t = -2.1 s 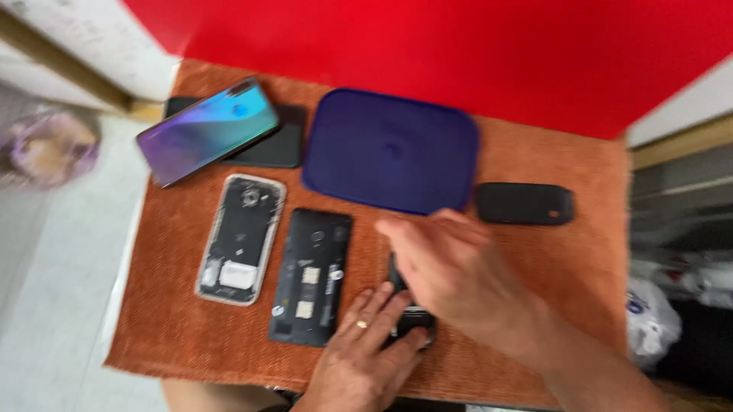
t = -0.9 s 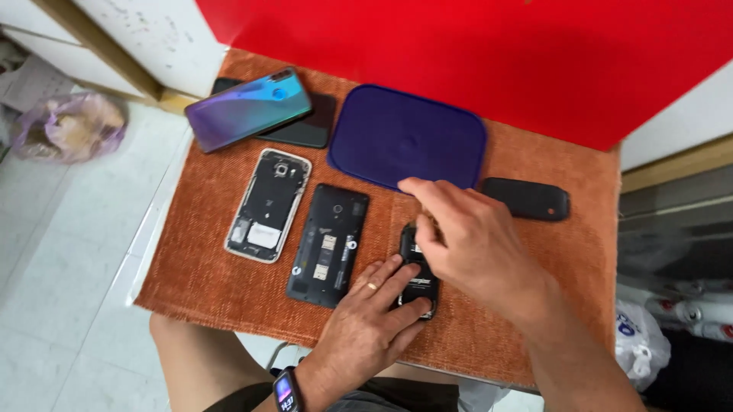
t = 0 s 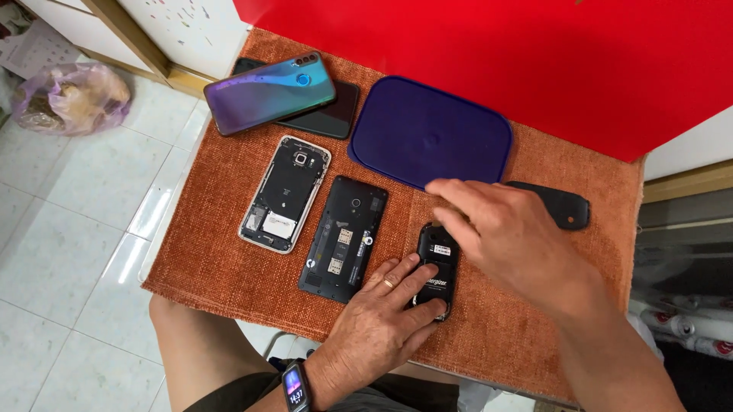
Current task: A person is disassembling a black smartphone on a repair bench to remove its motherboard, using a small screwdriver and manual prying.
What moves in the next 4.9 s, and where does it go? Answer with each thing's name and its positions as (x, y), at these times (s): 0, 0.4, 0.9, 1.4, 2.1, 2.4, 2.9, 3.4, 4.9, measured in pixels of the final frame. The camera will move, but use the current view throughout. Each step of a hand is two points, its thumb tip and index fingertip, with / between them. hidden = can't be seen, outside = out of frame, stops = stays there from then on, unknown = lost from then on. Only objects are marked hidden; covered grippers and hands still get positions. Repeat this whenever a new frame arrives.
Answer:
left hand: (437, 326)/(443, 306) (436, 324)/(443, 304) (439, 323)/(443, 304) (436, 322)/(443, 296) (451, 344)/(452, 298) (444, 323)/(448, 297) stops
right hand: (435, 211)/(430, 189) (433, 206)/(431, 189) (441, 232)/(408, 198) (439, 220)/(419, 190) (442, 227)/(407, 209) (440, 230)/(406, 199) (432, 213)/(426, 183) (442, 234)/(409, 200) (429, 212)/(425, 182)

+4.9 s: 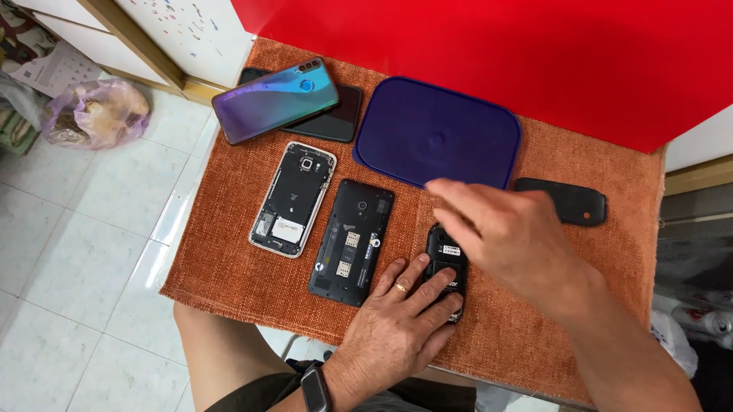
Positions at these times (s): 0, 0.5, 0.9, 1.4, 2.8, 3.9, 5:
small brass-colored screwdriver: (447, 206) (459, 225) (459, 219) (458, 212) (459, 210) (459, 209) (450, 227)
right hand: (436, 214)/(431, 184) (444, 223)/(418, 184) (449, 224)/(411, 193) (440, 208)/(435, 186) (436, 204)/(439, 183) (433, 202)/(440, 181) (454, 229)/(415, 202)

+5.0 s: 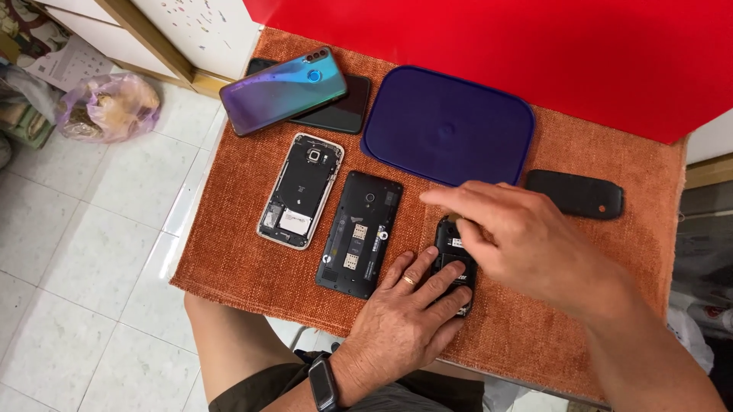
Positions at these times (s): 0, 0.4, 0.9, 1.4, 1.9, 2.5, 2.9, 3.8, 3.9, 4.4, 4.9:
small brass-colored screwdriver: (458, 219) (463, 212) (469, 204) (464, 202) (459, 201) hidden hidden (469, 209) (454, 216) (468, 202) hidden
right hand: (462, 220)/(422, 193) (456, 222)/(418, 190) (444, 197)/(445, 168) (453, 213)/(424, 190) (439, 194)/(445, 179) (456, 210)/(424, 176) (454, 211)/(422, 178) (452, 199)/(436, 168) (459, 221)/(416, 183) (447, 197)/(448, 173) (459, 220)/(417, 188)

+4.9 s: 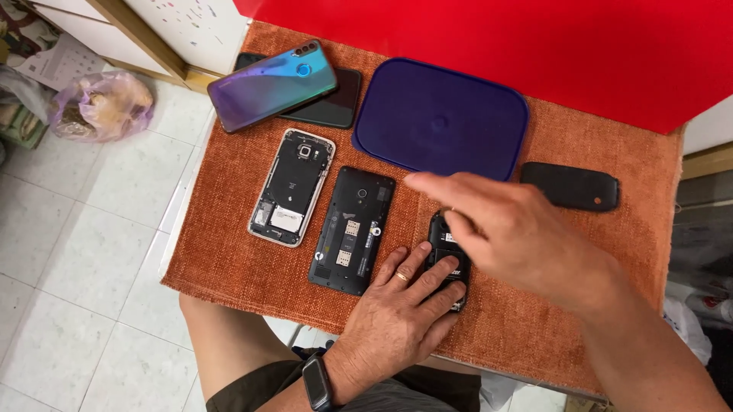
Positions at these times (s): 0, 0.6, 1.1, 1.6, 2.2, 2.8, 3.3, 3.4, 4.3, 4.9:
right hand: (451, 215)/(407, 183) (448, 204)/(418, 177) (437, 199)/(431, 175) (445, 218)/(404, 188) (444, 210)/(416, 180) (444, 190)/(431, 165) (437, 200)/(418, 173) (443, 193)/(435, 165) (443, 207)/(425, 160) (450, 206)/(422, 165)

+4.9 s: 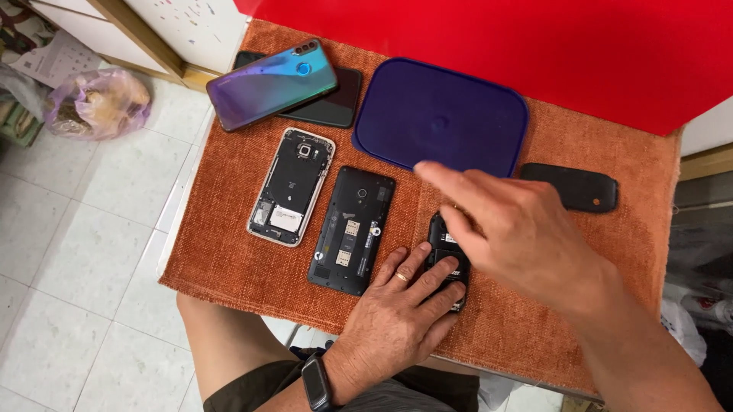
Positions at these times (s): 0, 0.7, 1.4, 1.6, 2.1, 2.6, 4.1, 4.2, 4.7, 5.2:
left hand: (456, 316)/(462, 288) (456, 316)/(461, 288) (457, 316)/(462, 288) (457, 317)/(460, 288) (415, 304)/(434, 280) (456, 320)/(461, 288) stops
right hand: (450, 206)/(423, 165) (461, 214)/(411, 179) (452, 211)/(412, 183) (440, 194)/(432, 166) (450, 212)/(414, 177) (437, 195)/(435, 175) (455, 216)/(409, 179) (451, 210)/(426, 173) (450, 202)/(433, 173) (444, 208)/(428, 177)

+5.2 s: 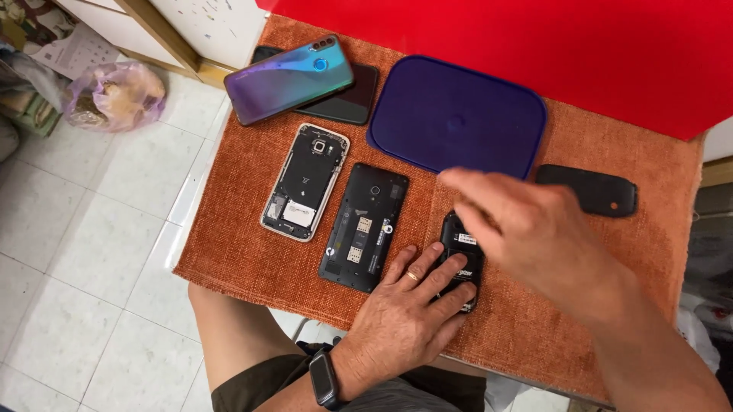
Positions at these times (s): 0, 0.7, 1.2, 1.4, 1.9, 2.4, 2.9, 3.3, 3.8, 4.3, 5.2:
small brass-colored screwdriver: (474, 207) (479, 200) (466, 210) (477, 203) (470, 202) (473, 205) (472, 204) (482, 204) (486, 203) (486, 198) (485, 197)
right hand: (460, 207)/(445, 175) (458, 191)/(454, 170) (468, 215)/(440, 185) (455, 214)/(450, 171) (453, 195)/(449, 175) (466, 197)/(442, 172) (451, 207)/(447, 165) (469, 207)/(446, 172) (468, 200)/(446, 163) (465, 198)/(452, 160) (463, 203)/(451, 161)

